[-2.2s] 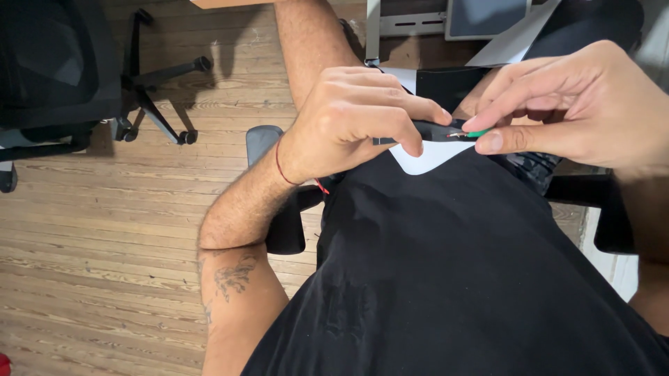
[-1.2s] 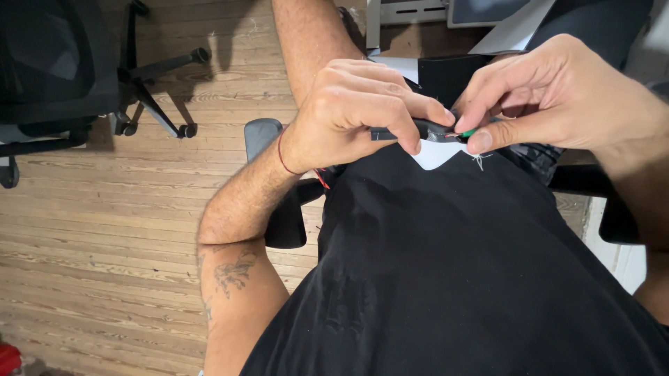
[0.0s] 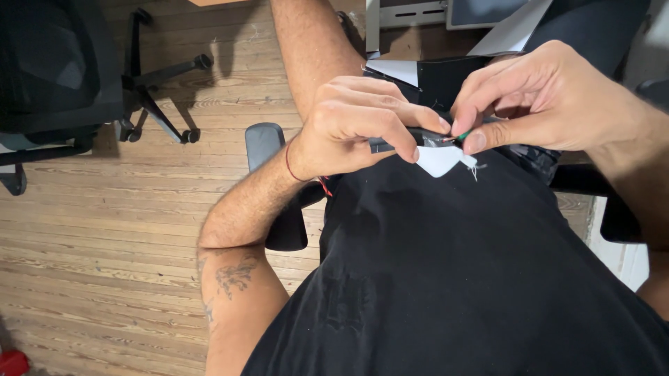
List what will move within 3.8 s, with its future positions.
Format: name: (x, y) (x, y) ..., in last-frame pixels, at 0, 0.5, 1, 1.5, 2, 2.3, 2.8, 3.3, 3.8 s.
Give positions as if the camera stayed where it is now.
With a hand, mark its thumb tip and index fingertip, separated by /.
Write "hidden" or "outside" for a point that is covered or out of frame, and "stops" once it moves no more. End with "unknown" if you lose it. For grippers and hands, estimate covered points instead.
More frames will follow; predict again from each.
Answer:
green-handled seam ripper: (462, 137) (467, 115) (459, 119) (458, 119) (456, 125) (456, 129) (450, 134) (461, 124) (460, 118)
black and white stitched fabric piece: (434, 146) (438, 135) (430, 126) (426, 130) (420, 134) (421, 137) (423, 136) (417, 130) (416, 128)
left hand: (424, 145)/(413, 156) (425, 134)/(415, 141) (421, 125)/(410, 136) (421, 130)/(412, 122) (423, 144)/(409, 121) (421, 140)/(406, 123) (430, 146)/(409, 124) (426, 134)/(400, 117) (426, 130)/(397, 117)
right hand: (470, 151)/(453, 132) (470, 130)/(453, 104) (465, 127)/(466, 111) (459, 135)/(452, 117) (457, 142)/(446, 123) (459, 143)/(446, 123) (451, 150)/(451, 128) (460, 135)/(467, 119) (457, 129)/(465, 116)

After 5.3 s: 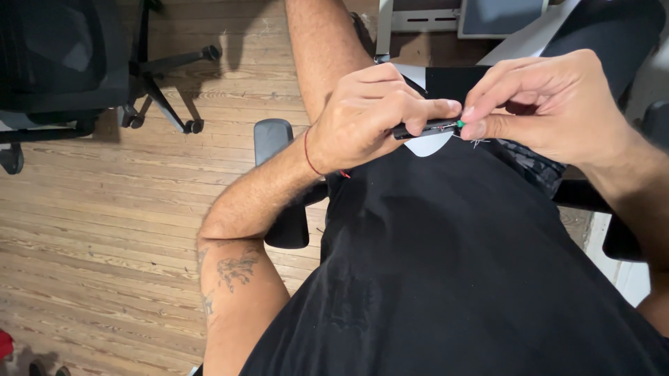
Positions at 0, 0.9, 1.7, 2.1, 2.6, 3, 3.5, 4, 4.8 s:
green-handled seam ripper: (460, 124) (476, 102) (447, 116) (434, 127) (449, 100) (444, 118) (441, 127) (446, 126) (432, 129)
black and white stitched fabric piece: (429, 133) (431, 123) (421, 125) (419, 133) (434, 106) (446, 105) (448, 107) (452, 105) (453, 102)
left hand: (441, 116)/(440, 114) (442, 112)/(448, 95) (442, 117)/(435, 101) (448, 110)/(426, 116) (417, 97)/(431, 88) (432, 113)/(432, 104) (428, 122)/(434, 114) (434, 121)/(436, 113) (435, 122)/(439, 112)
right hand: (463, 139)/(468, 120) (468, 119)/(486, 94) (444, 125)/(452, 112) (432, 127)/(437, 117) (443, 106)/(457, 95) (446, 127)/(457, 115) (444, 139)/(453, 124) (445, 134)/(457, 123) (433, 138)/(442, 134)

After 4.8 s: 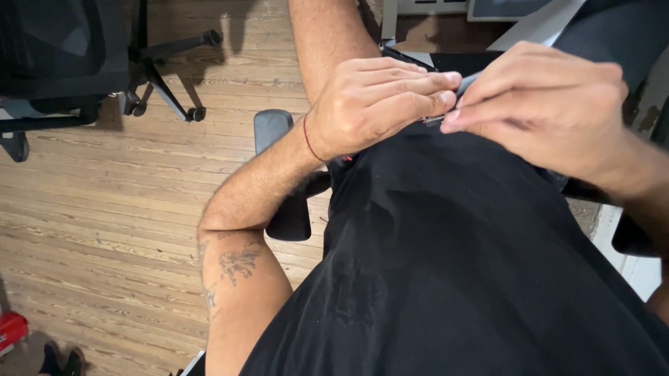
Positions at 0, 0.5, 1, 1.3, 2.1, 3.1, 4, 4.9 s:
green-handled seam ripper: (440, 118) (598, 28) (534, 81) (527, 74) hidden (599, 8) outside hidden
black and white stitched fabric piece: (463, 89) (468, 82) (480, 49) (490, 64) (470, 60) (481, 82) (486, 84) (472, 75)
left hand: (443, 110)/(448, 100) (423, 104)/(434, 87) (460, 93)/(460, 87) (472, 141)/(445, 103) (460, 52)/(467, 36) (455, 43)/(451, 48) (464, 54)/(461, 48) (463, 71)/(452, 50)
right hand: (441, 127)/(451, 124) (625, 24)/(577, 16) (471, 88)/(478, 103) (487, 84)/(497, 103) (487, 42)/(483, 46) (507, 56)/(507, 25) (515, 7)/outside (491, 51)/(516, 51)

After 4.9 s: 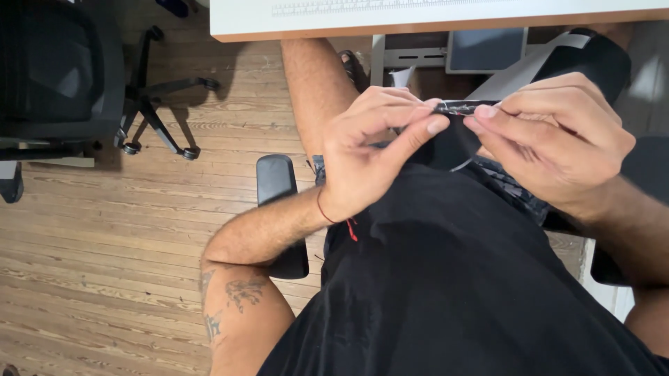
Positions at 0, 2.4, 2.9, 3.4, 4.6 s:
black and white stitched fabric piece: (450, 131) hidden (322, 73) (421, 55) (496, 125)

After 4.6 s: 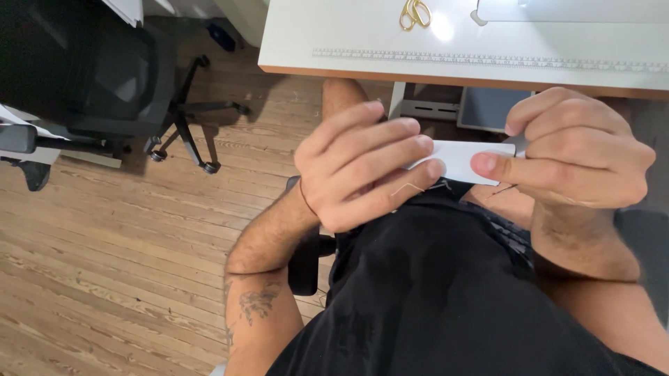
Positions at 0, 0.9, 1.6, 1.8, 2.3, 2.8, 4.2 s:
green-handled seam ripper: hidden (473, 145) (458, 179) (518, 188) (512, 158) (508, 134) (506, 143)
black and white stitched fabric piece: (460, 162) (458, 160) (445, 157) (453, 144) (446, 130) (457, 118) (451, 106)
left hand: (434, 164)/(431, 163) (419, 169)/(419, 173) (423, 164)/(420, 167) (421, 155)/(418, 156) (411, 149)/(411, 150) (445, 152)/(435, 121) (437, 123)/(426, 108)
right hand: (458, 172)/(485, 157) (497, 128)/(482, 129) (477, 167)/(467, 175) (541, 170)/(531, 179) (534, 90)/(517, 132) (476, 113)/(492, 155) (479, 114)/(498, 157)

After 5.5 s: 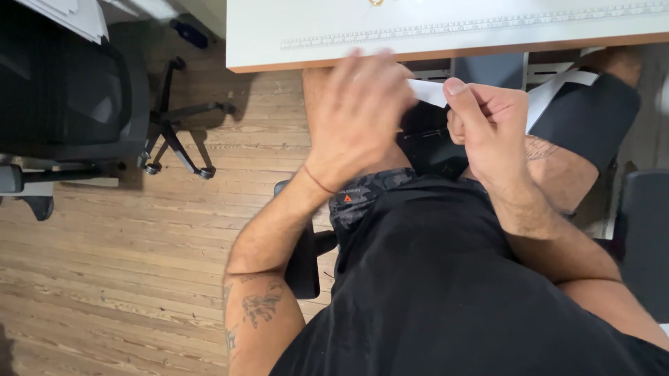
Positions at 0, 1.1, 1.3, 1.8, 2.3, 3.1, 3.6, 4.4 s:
green-handled seam ripper: hidden hidden hidden hidden hidden (452, 88) (453, 97) (476, 93)
black and white stitched fabric piece: (429, 94) (466, 92) (460, 98) (454, 106) (433, 119) (393, 145) (383, 145) (400, 136)
left hand: (404, 94)/(403, 83) (290, 51)/(277, 15) (398, 119)/(373, 52) (350, 91)/(358, 92) (398, 117)/(394, 113) (365, 95)/(354, 136) (332, 63)/(354, 85) (401, 110)/(395, 91)
right hand: (449, 81)/(464, 137) (529, 86)/(522, 123) (518, 100)/(523, 133) (506, 113)/(514, 135) (431, 162)/(443, 151) (393, 105)/(391, 102) (393, 110)/(398, 111) (415, 94)/(419, 97)

